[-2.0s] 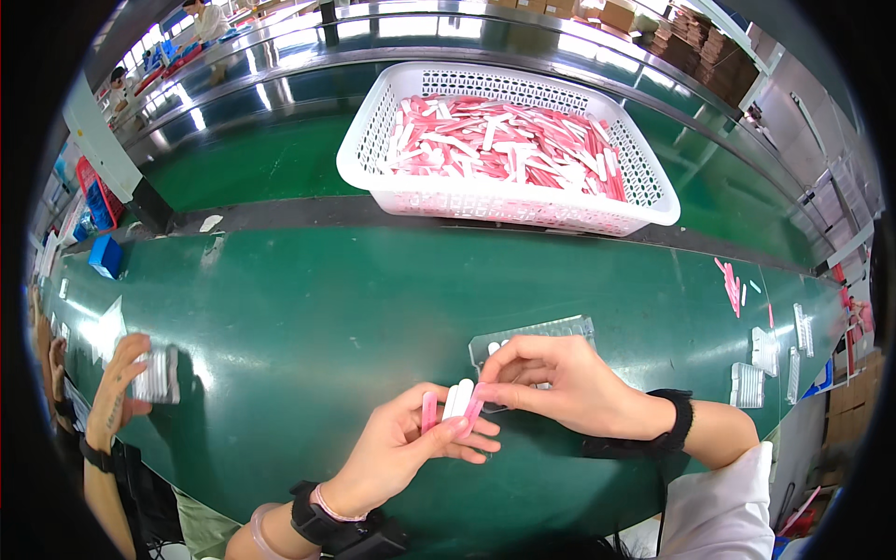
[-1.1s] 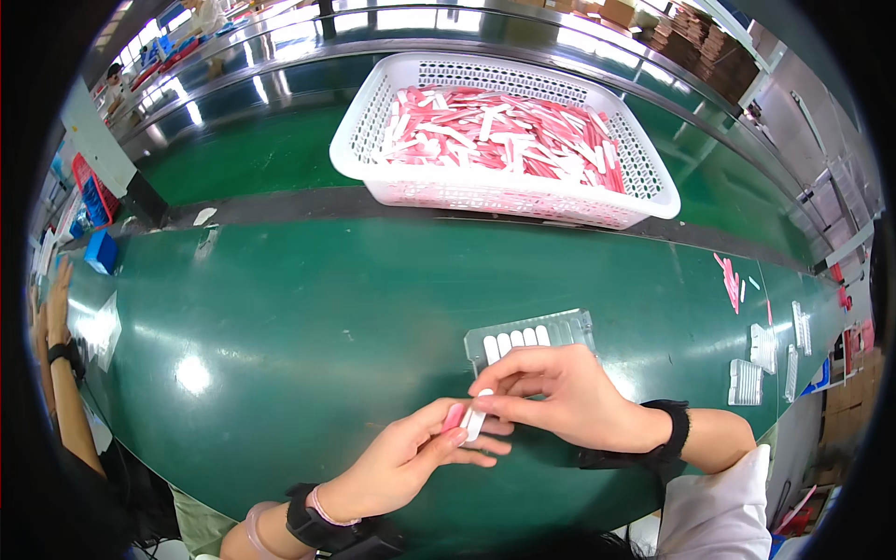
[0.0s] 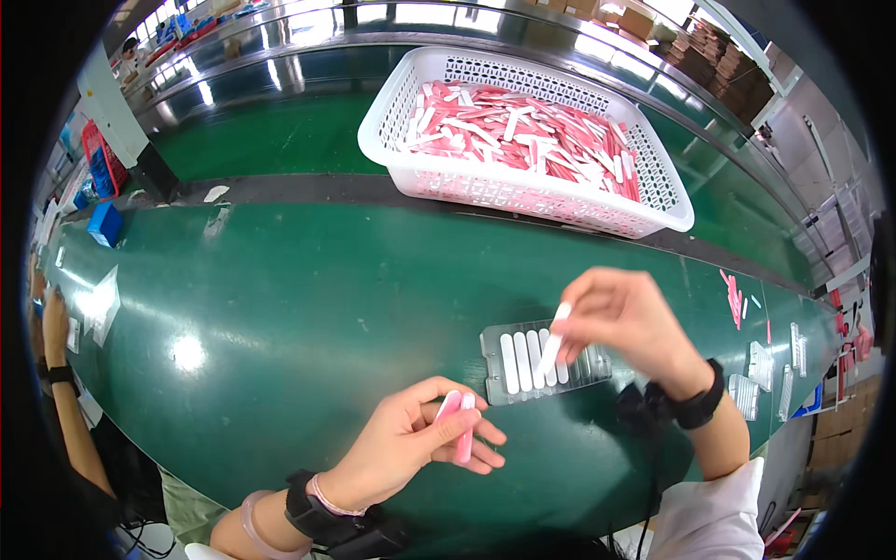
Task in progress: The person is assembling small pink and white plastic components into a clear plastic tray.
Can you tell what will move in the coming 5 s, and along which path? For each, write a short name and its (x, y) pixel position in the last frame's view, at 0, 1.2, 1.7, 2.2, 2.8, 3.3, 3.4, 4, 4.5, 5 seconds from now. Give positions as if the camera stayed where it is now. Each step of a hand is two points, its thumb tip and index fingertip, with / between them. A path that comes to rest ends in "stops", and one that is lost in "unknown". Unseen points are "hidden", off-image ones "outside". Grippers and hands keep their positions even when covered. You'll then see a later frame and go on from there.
clear plastic tray: (545, 360) (545, 360) (545, 360) (546, 366) (172, 268) (144, 269) (144, 269) (144, 269) hidden hidden
clear plastic tray: hidden hidden hidden hidden hidden hidden hidden (181, 468) (208, 403) (588, 416)
small bunch of pink and white sticks: (458, 423) (452, 391) hidden hidden hidden hidden hidden hidden hidden hidden
pink and white stick: (553, 339) (570, 364) (570, 364) (570, 364) hidden hidden hidden hidden hidden hidden
pink and white stick: hidden (451, 391) (590, 357) (590, 365) hidden hidden hidden hidden hidden hidden
left hand: (475, 417)/(490, 413) (457, 390)/(487, 390) (481, 427)/(514, 453) (477, 421)/(507, 443) (518, 517)/(535, 508) (493, 488)/(513, 483) (494, 483)/(513, 478) (490, 496)/(500, 474) (221, 431)/(205, 361) (559, 431)/(590, 357)
right hand: (557, 339)/(557, 326) (587, 413)/(583, 388) (583, 366)/(582, 356) (601, 411)/(602, 313) (230, 301)/(203, 218) (481, 367)/(459, 309) (488, 368)/(470, 312) (462, 357)/(455, 303) (451, 353)/(443, 299) (588, 273)/(585, 212)

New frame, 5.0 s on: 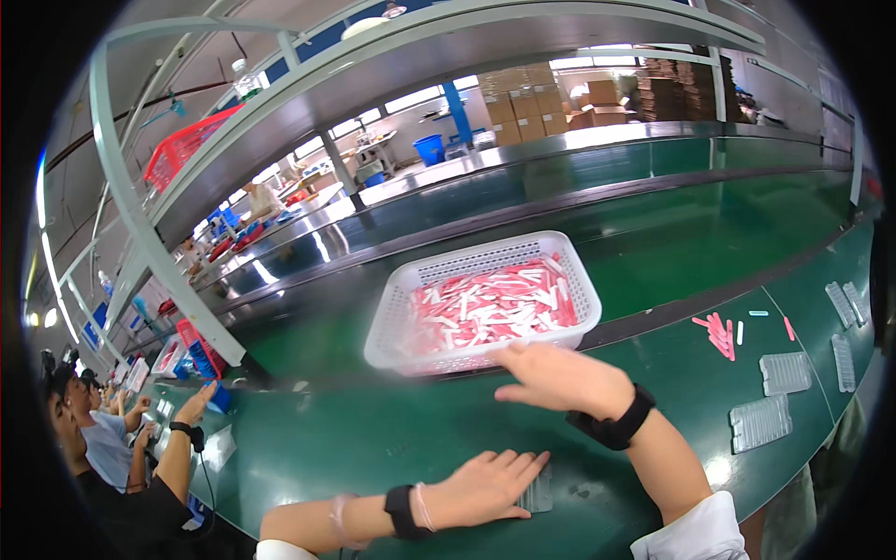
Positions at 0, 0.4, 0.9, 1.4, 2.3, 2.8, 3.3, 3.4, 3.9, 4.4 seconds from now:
clear plastic tray: (526, 490) (504, 494) (504, 494) (504, 494) (504, 494) (504, 494) (504, 494) (504, 494) (504, 494) hidden
bunch of pink and white sticks: hidden hidden hidden (416, 307) (431, 433) (437, 481) (443, 492) (444, 496) (428, 482) (415, 478)
pink and white stick: hidden hidden hidden hidden hidden hidden (440, 489) (441, 478) (453, 456) hidden
left hand: (525, 507)/(539, 450) (435, 336)/(410, 336) (437, 355)/(424, 344) (415, 323)/(411, 319) (434, 429)/(465, 429) (443, 485)/(464, 482) (452, 509)/(458, 520) (449, 503)/(458, 511) (431, 479)/(448, 478) (417, 467)/(439, 465)
right hand: (504, 396)/(497, 356) (520, 386)/(518, 347) (513, 395)/(511, 360) (516, 395)/(513, 360) (450, 420)/(436, 390) (437, 463)/(435, 454) (435, 488)/(432, 476) (438, 478)/(436, 467) (446, 455)/(447, 446) (444, 483)/(426, 465)

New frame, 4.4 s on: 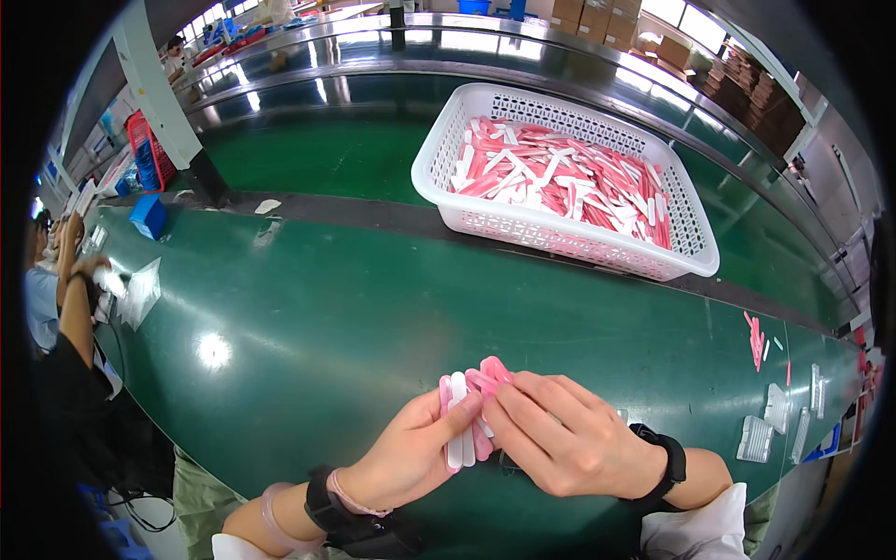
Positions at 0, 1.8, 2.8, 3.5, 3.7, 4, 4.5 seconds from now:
clear plastic tray: hidden (560, 417) (559, 408) (560, 390) stops
bunch of pink and white sticks: (466, 413) (469, 428) (469, 430) (452, 426) (460, 431) (460, 441) (464, 431)
pink and white stick: hidden hidden hidden (547, 368) (553, 391) stops
pink and white stick: hidden hidden hidden hidden (485, 419) (506, 431) (574, 347)
pink and white stick: hidden hidden hidden (432, 468) (433, 471) (434, 482) (445, 480)
left hand: (471, 393)/(501, 393) (475, 433)/(494, 433) (477, 434)/(486, 431) (462, 421)/(485, 410) (466, 425)/(483, 420) (470, 432)/(494, 437) (478, 444)/(499, 427)
right hand: (513, 428)/(504, 402) (563, 461)/(558, 402) (558, 451)/(557, 378) (574, 421)/(558, 400) (560, 448)/(549, 422) (534, 428)/(523, 413) (572, 350)/(573, 330)

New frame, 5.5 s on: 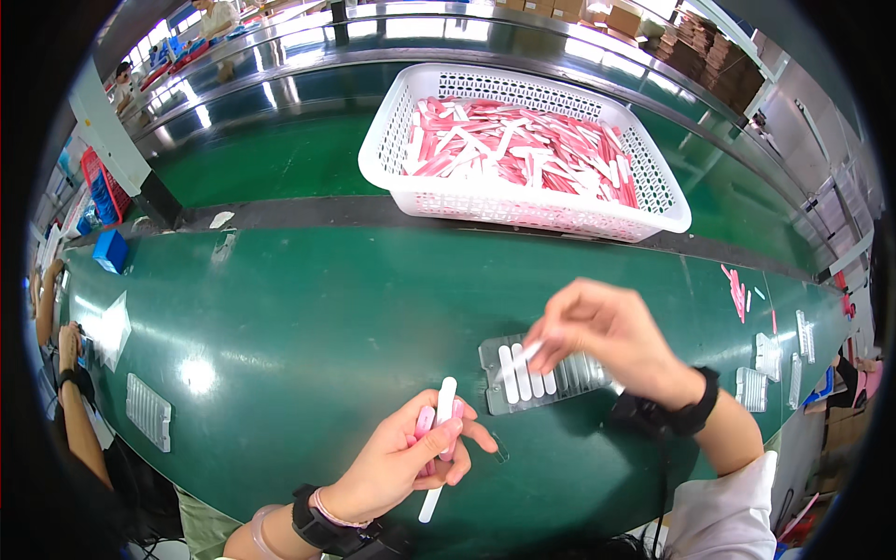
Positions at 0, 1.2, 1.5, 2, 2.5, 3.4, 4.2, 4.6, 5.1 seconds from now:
bunch of pink and white sticks: (440, 424) (440, 424) (443, 421) (432, 420) (437, 418) (456, 438) (440, 431) (439, 429) (447, 429)
pink and white stick: (519, 360) (556, 357) (555, 355) (553, 351) stops
pink and white stick: hidden hidden (468, 420) (536, 378) (578, 339) (563, 344) stops
pink and white stick: hidden hidden hidden hidden hidden (472, 415) (460, 423) (488, 400) (579, 356)
left hand: (453, 417)/(469, 416) (447, 419)/(469, 411) (455, 422)/(469, 415) (443, 414)/(463, 404) (446, 415)/(466, 408) (468, 438)/(492, 421) (446, 414)/(473, 414) (453, 417)/(471, 430) (458, 432)/(480, 432)
right hand: (543, 334)/(539, 336) (559, 345)/(549, 321) (512, 403)/(513, 373) (559, 367)/(572, 360) (582, 332)/(575, 317) (484, 416)/(467, 395) (481, 453)/(482, 421) (520, 384)/(511, 374) (591, 415)/(588, 390)

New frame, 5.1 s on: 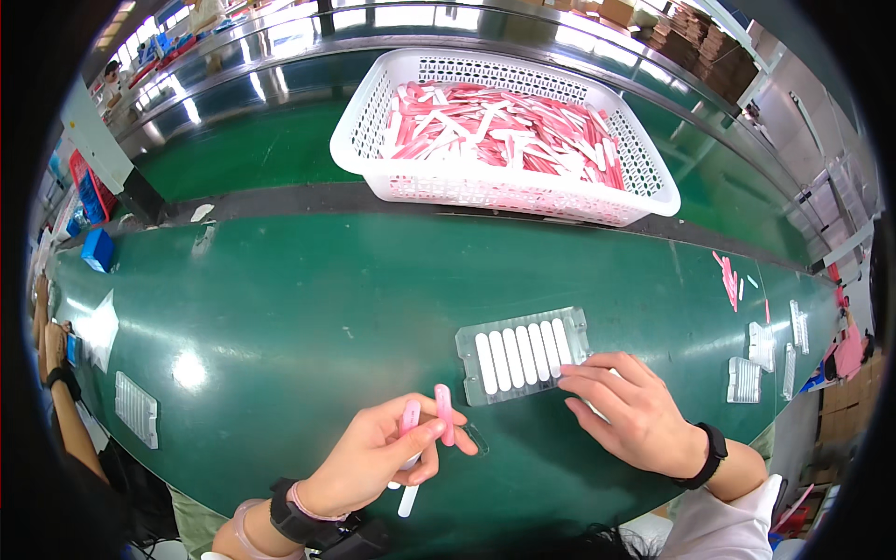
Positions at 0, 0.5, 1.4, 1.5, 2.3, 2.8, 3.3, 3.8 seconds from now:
clear plastic tray: (524, 356) (524, 356) (526, 345) (521, 344) (176, 286) (176, 286) hidden hidden
clear plastic tray: (136, 409) (136, 409) (136, 409) (136, 409) (137, 408) (273, 362) (504, 339) (504, 339)
bunch of pink and white sticks: (426, 420) (429, 433) (435, 444) (435, 445) (397, 471) (477, 464) (444, 417) (427, 414)
pink and white stick: (445, 414) (473, 430) (570, 339) (570, 339) hidden hidden hidden hidden
pink and white stick: hidden hidden hidden hidden hidden hidden (462, 417) (436, 408)
left hand: (436, 423)/(459, 423) (454, 439)/(473, 441) (448, 437)/(475, 396) (451, 438)/(479, 403) (435, 481)/(456, 468) (484, 476)/(481, 477) (464, 426)/(455, 417) (443, 419)/(440, 412)
right hand: (575, 405)/(572, 380) (532, 383)/(523, 357) (592, 377)/(588, 291) (586, 376)/(581, 285) (162, 427)/(130, 369) (324, 390)/(258, 319) (479, 404)/(478, 399) (461, 375)/(461, 377)

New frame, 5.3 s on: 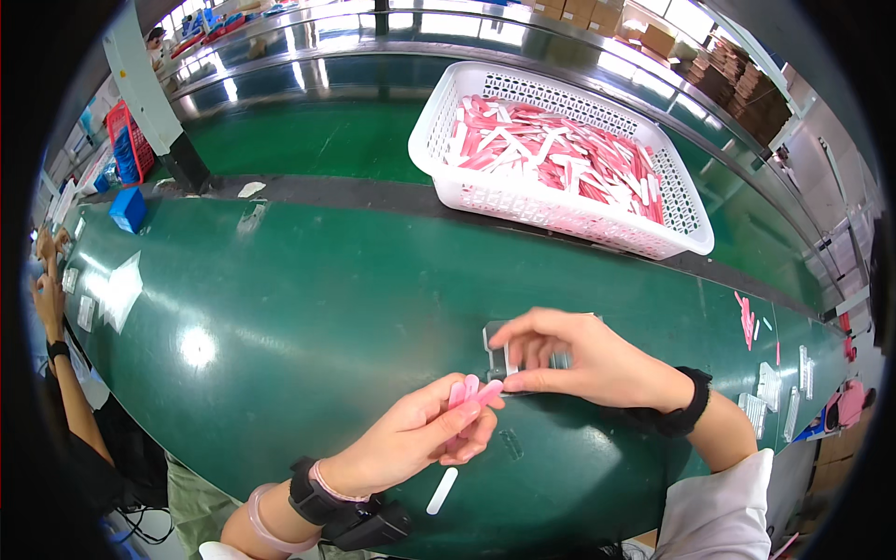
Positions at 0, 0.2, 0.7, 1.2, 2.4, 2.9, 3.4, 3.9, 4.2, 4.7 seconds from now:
bunch of pink and white sticks: (470, 396) (465, 401) (471, 401) (468, 408) (479, 407) (493, 414) (497, 414) hidden hidden hidden
pink and white stick: (486, 393) (496, 399) (531, 325) (526, 355) stops
pink and white stick: hidden hidden (485, 401) (497, 405) (536, 355) stops
pink and white stick: hidden hidden hidden hidden (554, 331) (556, 352) (547, 354) stops
pink and white stick: hidden hidden hidden hidden (480, 407) (494, 414) (498, 413) (569, 321) (561, 352) (557, 329)
left hand: (479, 407)/(499, 406) (479, 412)/(498, 405) (480, 409)/(497, 393) (487, 413)/(501, 397) (485, 409)/(513, 400) (488, 417)/(515, 427) (486, 421)/(511, 437) (481, 412)/(512, 434) (480, 411)/(509, 433) (423, 350)/(462, 371)
right hand: (513, 387)/(504, 344) (515, 404)/(494, 386) (532, 317)/(533, 302) (519, 401)/(497, 375) (558, 333)/(561, 310) (552, 357)/(550, 302) (533, 423)/(513, 376) (567, 324)/(567, 303) (559, 365)/(560, 292) (531, 424)/(528, 387)

